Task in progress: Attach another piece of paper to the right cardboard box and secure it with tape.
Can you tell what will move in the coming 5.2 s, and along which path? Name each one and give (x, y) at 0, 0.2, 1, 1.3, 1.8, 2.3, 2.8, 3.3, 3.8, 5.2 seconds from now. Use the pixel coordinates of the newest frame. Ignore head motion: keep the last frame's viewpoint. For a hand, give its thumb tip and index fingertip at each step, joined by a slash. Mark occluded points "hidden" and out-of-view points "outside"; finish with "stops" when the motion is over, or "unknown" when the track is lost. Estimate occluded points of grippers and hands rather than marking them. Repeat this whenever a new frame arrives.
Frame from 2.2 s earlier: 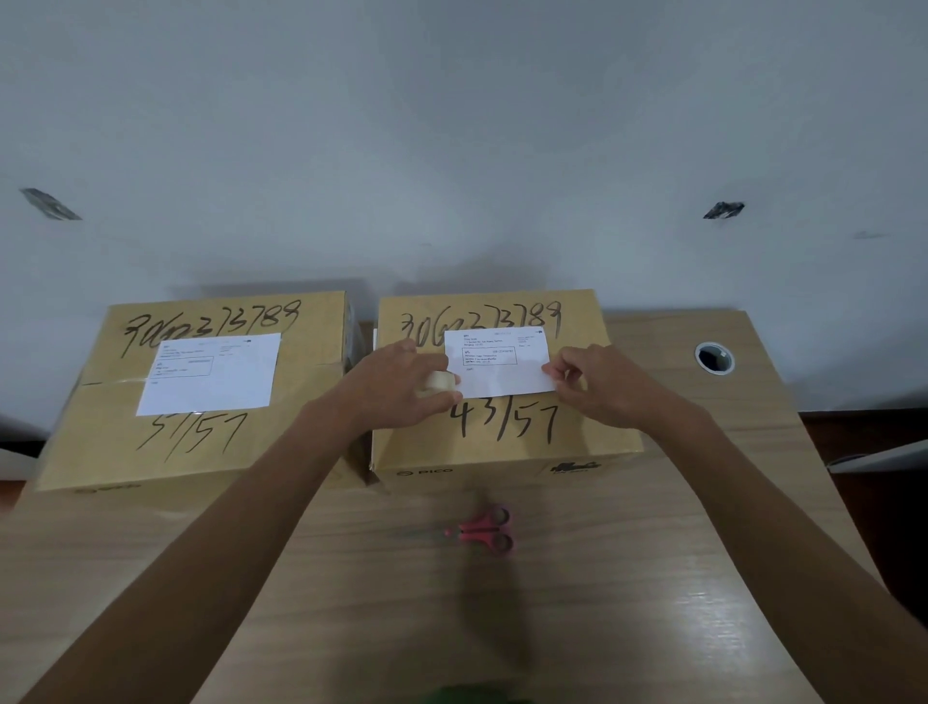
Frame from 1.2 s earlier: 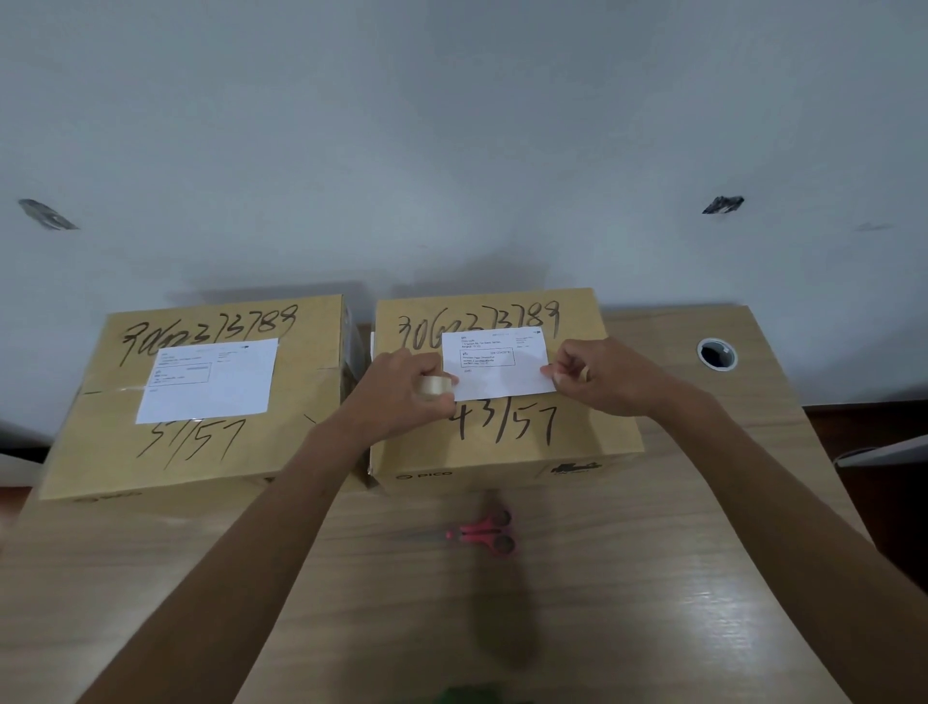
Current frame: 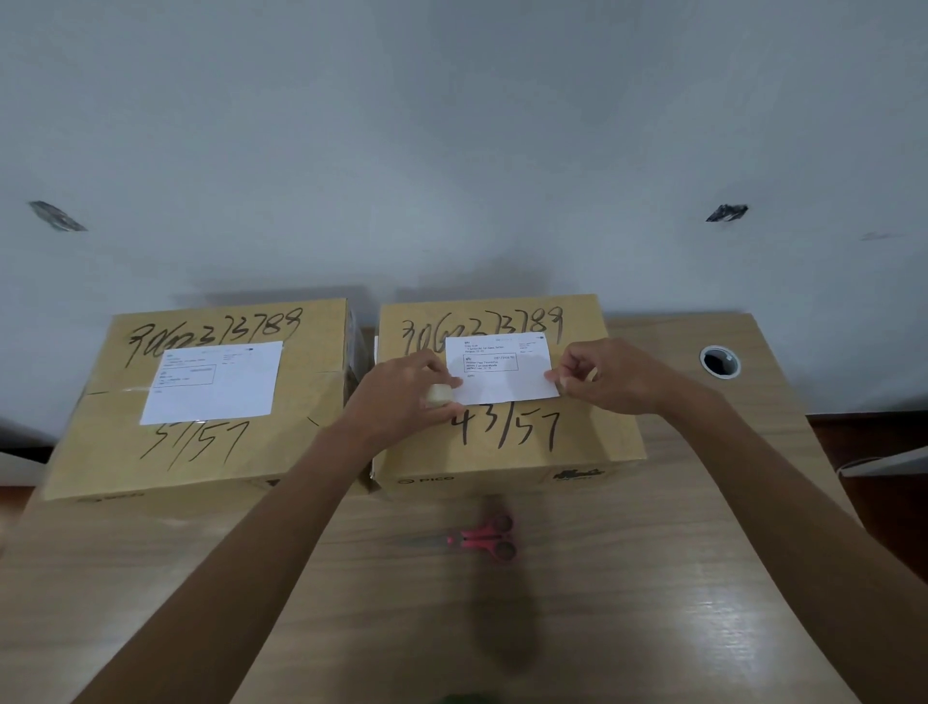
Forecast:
left hand: (462, 409)/(456, 382) (461, 405)/(454, 379) (462, 408)/(458, 383) (463, 409)/(457, 384) (463, 410)/(457, 384) (463, 410)/(457, 384) (465, 413)/(458, 384) (454, 412)/(453, 378) (461, 416)/(464, 386) (447, 399)/(445, 364)
right hand: (559, 381)/(570, 387) (562, 377)/(568, 382) (574, 389)/(584, 400) (573, 386)/(583, 398) (562, 384)/(574, 392) (568, 383)/(557, 375) (556, 408)/(527, 386) (539, 410)/(508, 376) (541, 407)/(517, 377) (525, 422)/(496, 394)

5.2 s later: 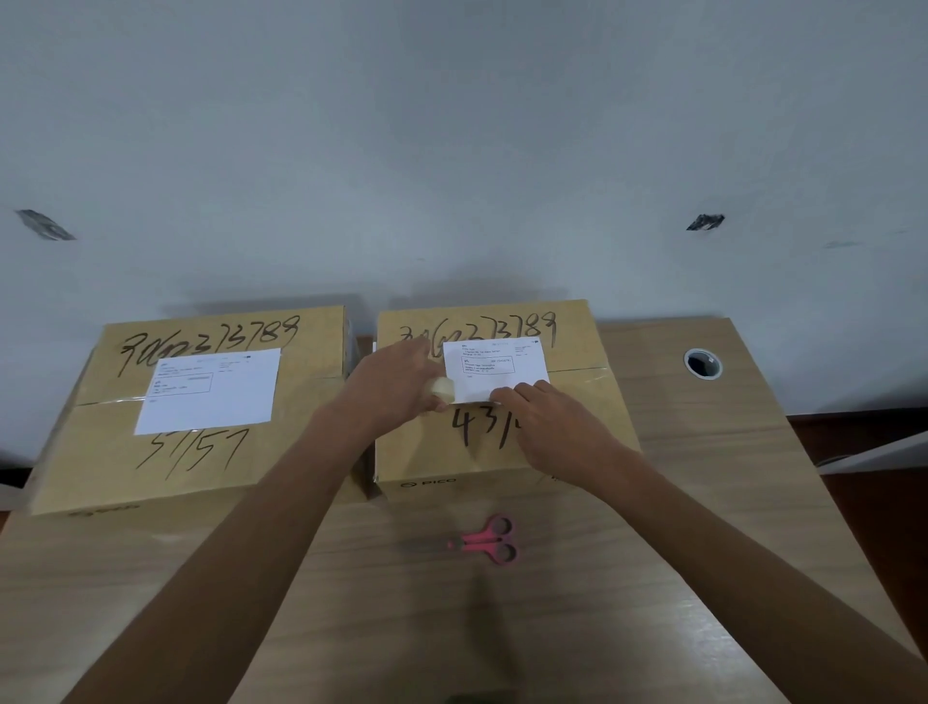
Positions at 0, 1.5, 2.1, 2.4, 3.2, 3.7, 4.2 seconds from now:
roll of clear tape: (441, 390) (419, 391) (421, 395) (422, 395) (416, 396) stops
left hand: (449, 403)/(445, 369) (427, 407)/(426, 377) (425, 403)/(415, 378) (424, 407)/(420, 376) (420, 404)/(415, 378) (417, 403)/(412, 374) (413, 409)/(410, 379)
right hand: (524, 423)/(495, 398) (508, 433)/(470, 384) (485, 442)/(454, 393) (484, 441)/(455, 393) (483, 452)/(469, 394) (483, 454)/(479, 397) (484, 442)/(462, 392)

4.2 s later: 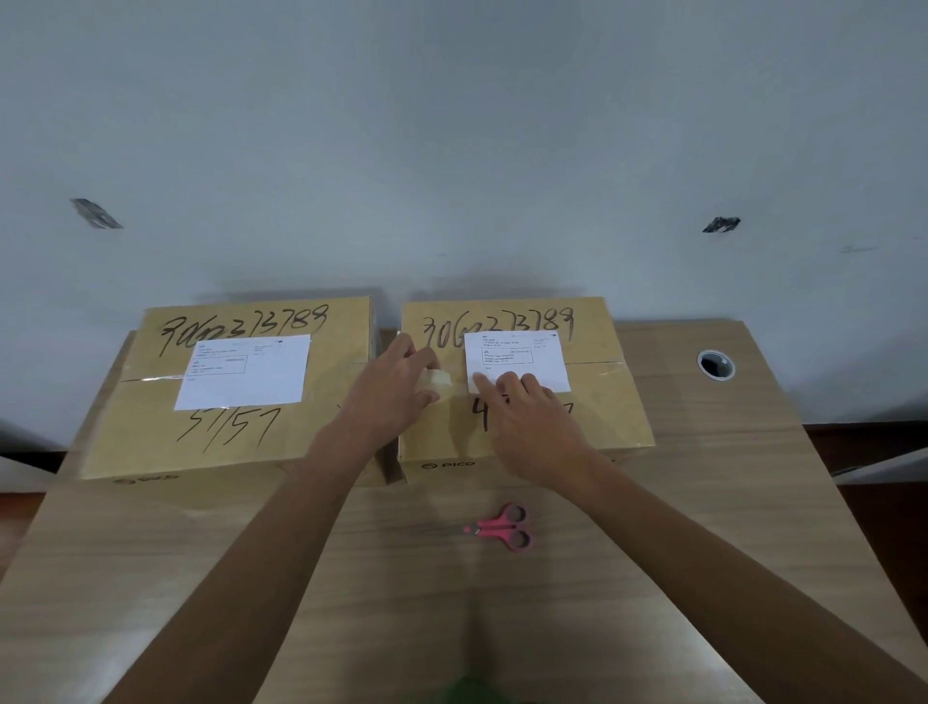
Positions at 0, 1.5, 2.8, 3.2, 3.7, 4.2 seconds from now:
pink-handled scissors: (489, 528) (489, 528) (481, 531) (508, 546) (476, 469) (463, 456)
right hand: (504, 427)/(483, 379) (496, 426)/(474, 380) (510, 529)/(495, 502) (530, 582)/(518, 553) (481, 491)/(456, 514) (460, 477)/(440, 493)

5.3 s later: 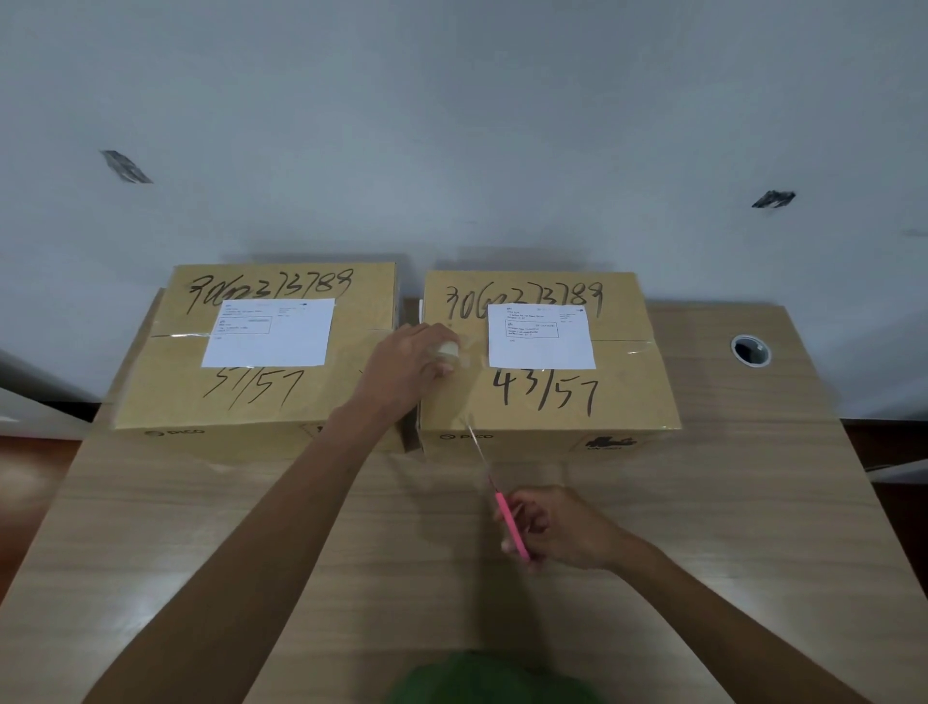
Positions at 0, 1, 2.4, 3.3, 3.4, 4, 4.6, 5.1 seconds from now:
roll of clear tape: (447, 351) (452, 448) (454, 543) stops
left hand: (448, 365)/(454, 343) (456, 465)/(462, 439) (434, 565)/(451, 543) (540, 397)/(524, 349) (539, 399)/(519, 351) (503, 397)/(489, 363) (528, 354)/(506, 310) (531, 322)/(507, 284)
right hand: (506, 546)/(500, 521) (489, 456)/(478, 460) (489, 543)/(492, 541) (575, 381)/(568, 360) (568, 388)/(562, 365) (578, 388)/(580, 365) (566, 346)/(571, 316) (554, 323)/(560, 293)

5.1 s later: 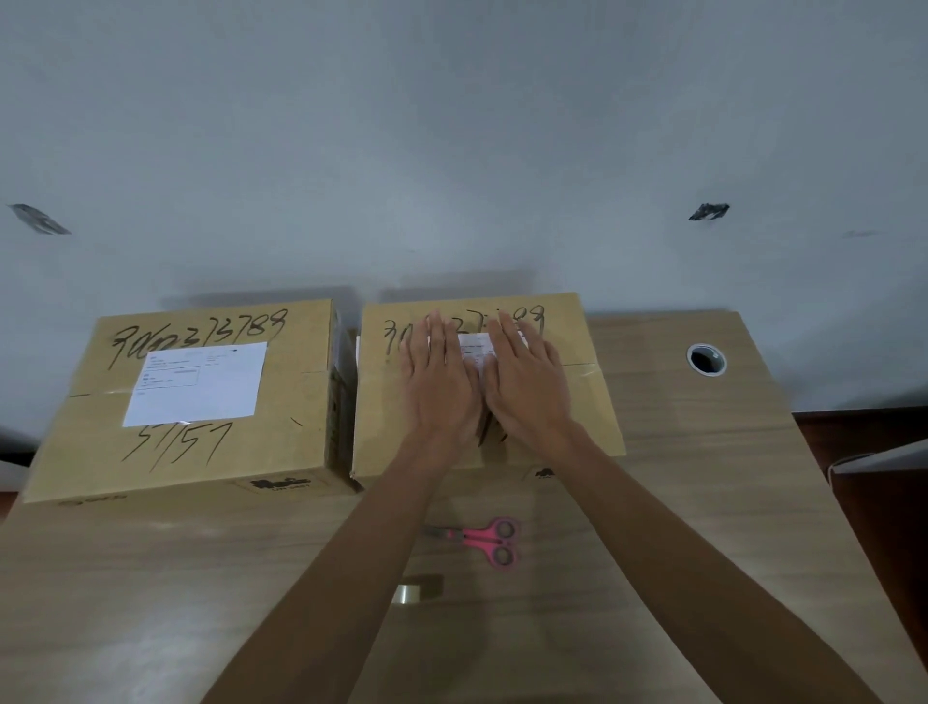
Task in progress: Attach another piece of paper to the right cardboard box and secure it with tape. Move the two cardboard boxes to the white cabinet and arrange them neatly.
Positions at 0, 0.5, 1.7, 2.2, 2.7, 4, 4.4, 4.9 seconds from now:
cardboard box marked 43/57: (481, 392) (481, 392) (523, 398) (529, 400) (518, 397) hidden hidden hidden
left hand: (466, 355)/(441, 317) (445, 360)/(424, 320) (445, 373)/(413, 354) (461, 379)/(436, 367) (411, 376)/(379, 353) unknown
right hand: (488, 355)/(496, 321) (510, 355)/(523, 315) (581, 361)/(600, 322) (617, 364)/(617, 354) (636, 330)/(627, 320) unknown

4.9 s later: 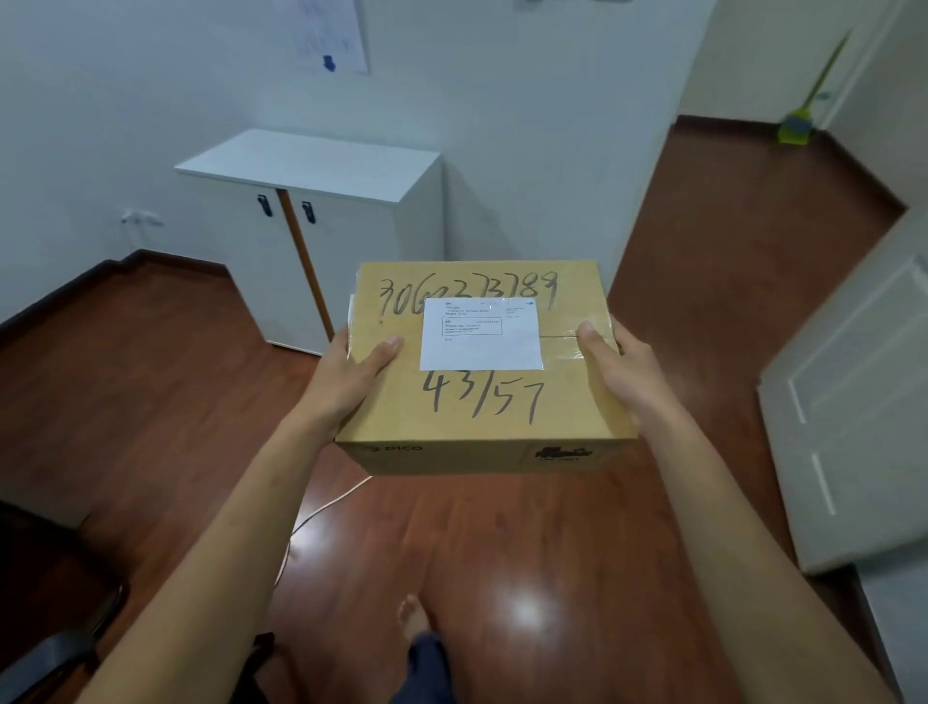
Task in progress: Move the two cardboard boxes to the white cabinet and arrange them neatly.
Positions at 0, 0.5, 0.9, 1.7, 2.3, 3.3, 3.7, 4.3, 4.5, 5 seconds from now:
cardboard box marked 43/57: (484, 364) (374, 224) (346, 177) (274, 108) (260, 112) (272, 100) (272, 101) (254, 91) (254, 91) hidden
left hand: (398, 334)/(380, 323) (311, 202)/(298, 205) (294, 156)/(273, 166) (229, 100)/(226, 99) (225, 104)/(223, 103) (242, 89)/(242, 90) (241, 85)/(232, 83) (294, 80)/(297, 81) (331, 78)/(337, 82) (450, 153)/(469, 159)
right hand: (581, 323)/(577, 314) (443, 195)/(446, 194) (400, 153)/(405, 154) (322, 101)/(332, 104) (297, 108)/(300, 107) (304, 96)/(310, 98) (302, 90)/(313, 104) (330, 88)/(340, 99) (362, 95)/(373, 106) (472, 173)/(486, 193)

